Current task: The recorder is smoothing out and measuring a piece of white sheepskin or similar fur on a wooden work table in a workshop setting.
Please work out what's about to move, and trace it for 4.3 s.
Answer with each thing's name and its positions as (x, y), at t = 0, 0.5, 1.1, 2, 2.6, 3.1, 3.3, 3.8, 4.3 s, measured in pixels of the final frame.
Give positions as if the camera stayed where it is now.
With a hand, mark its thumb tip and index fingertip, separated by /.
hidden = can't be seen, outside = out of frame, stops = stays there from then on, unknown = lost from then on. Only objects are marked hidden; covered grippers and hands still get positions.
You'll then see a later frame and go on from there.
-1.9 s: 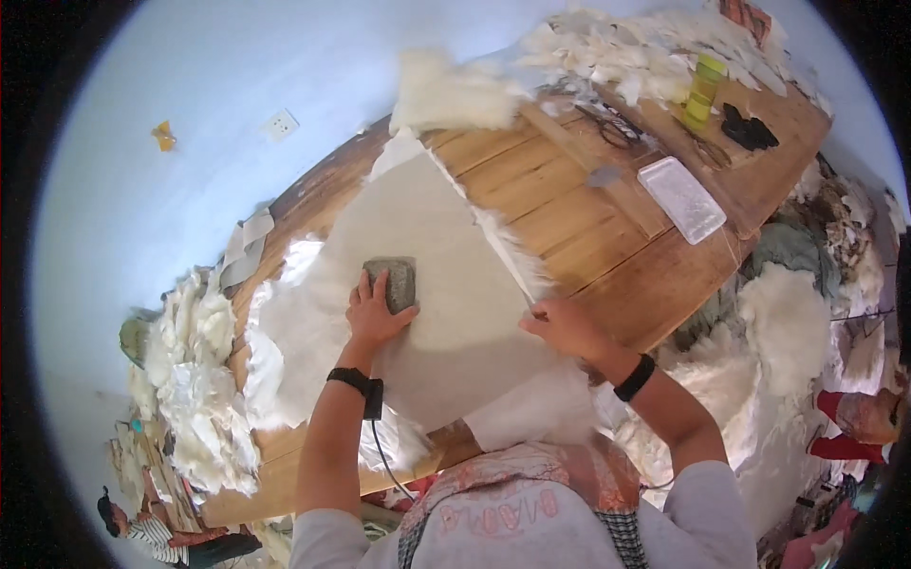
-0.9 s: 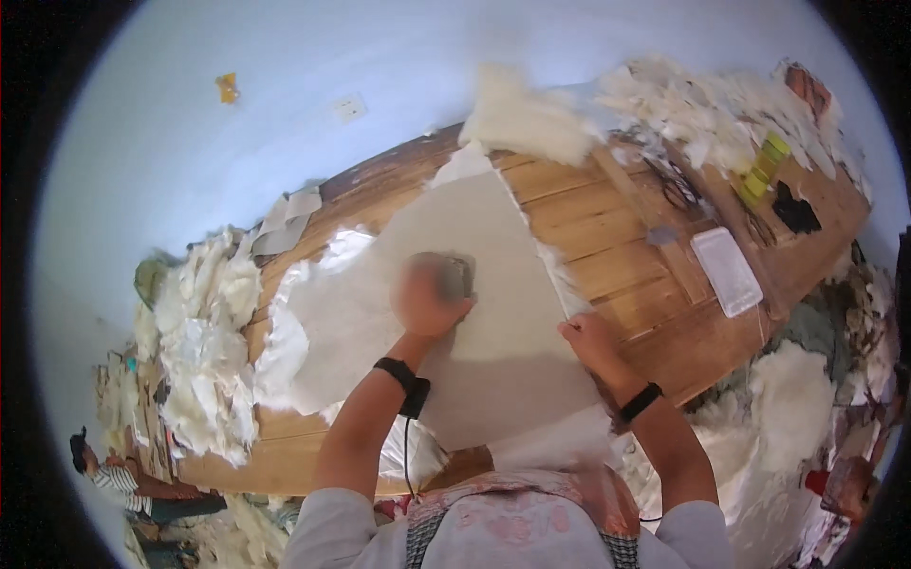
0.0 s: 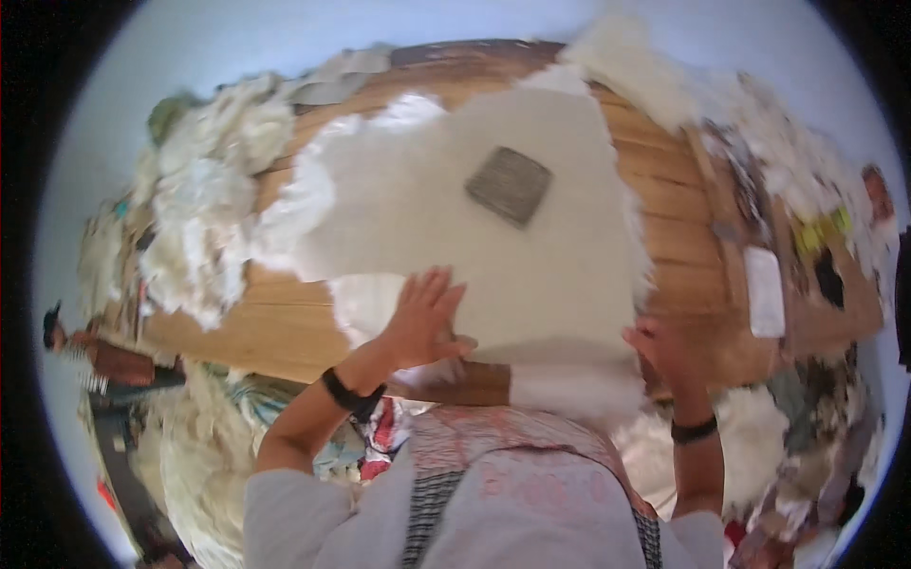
beige pattern sheet: (484, 235) (484, 235) (484, 235) (482, 217) (488, 222) (467, 220) (502, 245) stops
left hand: (465, 341)/(461, 287) (452, 314)/(453, 298) (444, 345)/(480, 336) (399, 204)/(388, 181) (374, 186)/(354, 166) (361, 197)/(342, 175) (386, 175)/(377, 150) (551, 93)/(534, 86) (551, 81)/(547, 67)
right hand: (628, 338)/(634, 343) (624, 338)/(625, 336) (622, 365)/(631, 380) (534, 225)/(543, 199) (562, 157)/(564, 147) (556, 134)/(576, 119) (570, 130)/(581, 119) (538, 130)/(554, 115) (543, 128)/(556, 112)

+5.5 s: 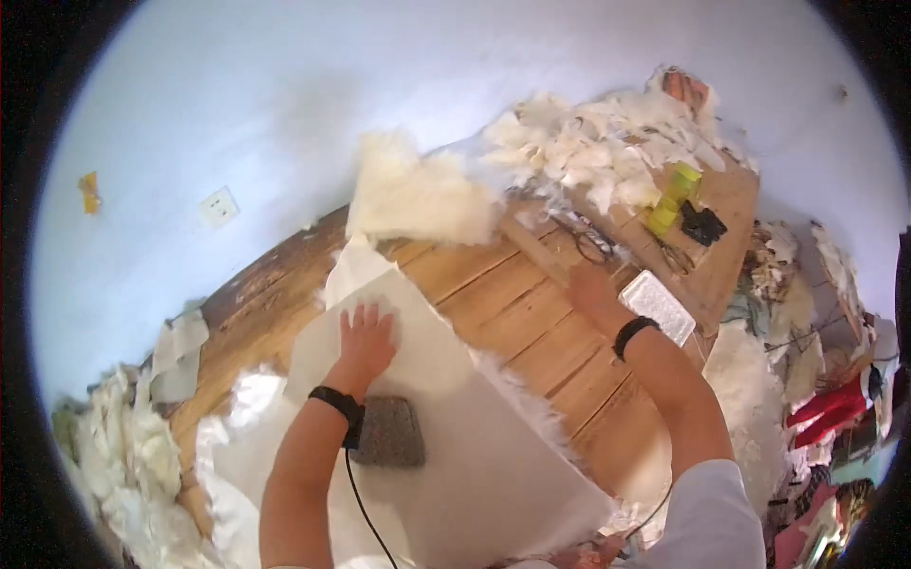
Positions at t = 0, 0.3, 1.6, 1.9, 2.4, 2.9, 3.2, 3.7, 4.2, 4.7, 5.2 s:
fur knife with flat grey blade: (567, 281) (561, 276) (371, 281) (370, 258) (358, 269) (363, 263) (365, 262) (368, 264) (358, 275) (431, 279) (506, 275)
left hand: (398, 343)/(387, 313) (457, 417)/(443, 382) (394, 294)/(393, 288) (390, 259)/(396, 262) (377, 266)/(381, 261) (383, 263)/(388, 263) (385, 258)/(384, 259) (389, 263)/(390, 264) (382, 273)/(389, 277) (474, 294)/(465, 288) (374, 517)/(369, 506)
right hand: (566, 288)/(574, 280) (564, 289)/(569, 279) (449, 256)/(451, 239) (441, 268)/(442, 264) (400, 274)/(406, 277) (405, 272)/(407, 274) (406, 272)/(407, 276) (404, 267)/(405, 268) (437, 229)/(438, 237) (446, 285)/(443, 281) (544, 261)/(547, 256)

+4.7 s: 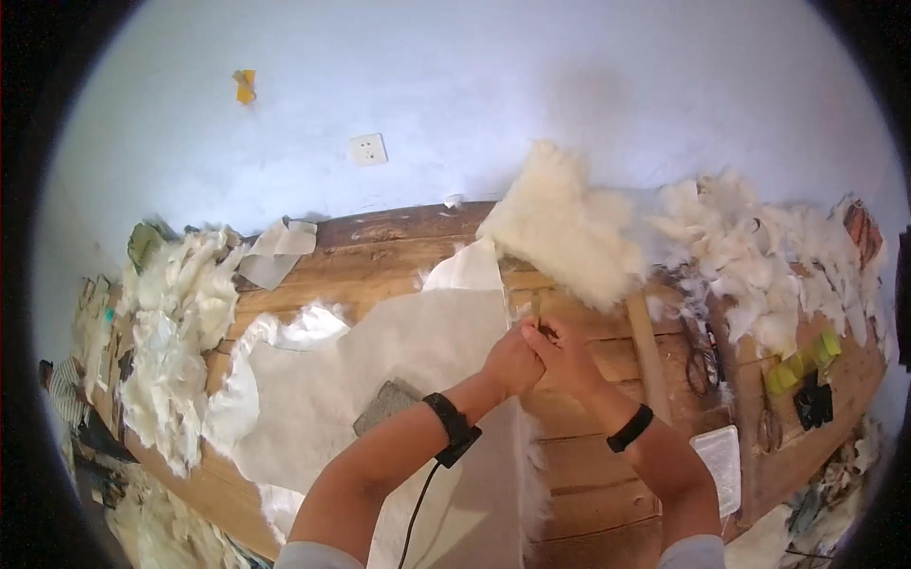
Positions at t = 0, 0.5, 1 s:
fur knife with flat grey blade: (522, 316) (594, 350) (660, 382)
left hand: (552, 354)/(549, 343) (337, 480)/(341, 470) (285, 541)/(276, 531)
right hand: (525, 335)/(528, 328) (645, 352)/(652, 348) (542, 368)/(546, 345)

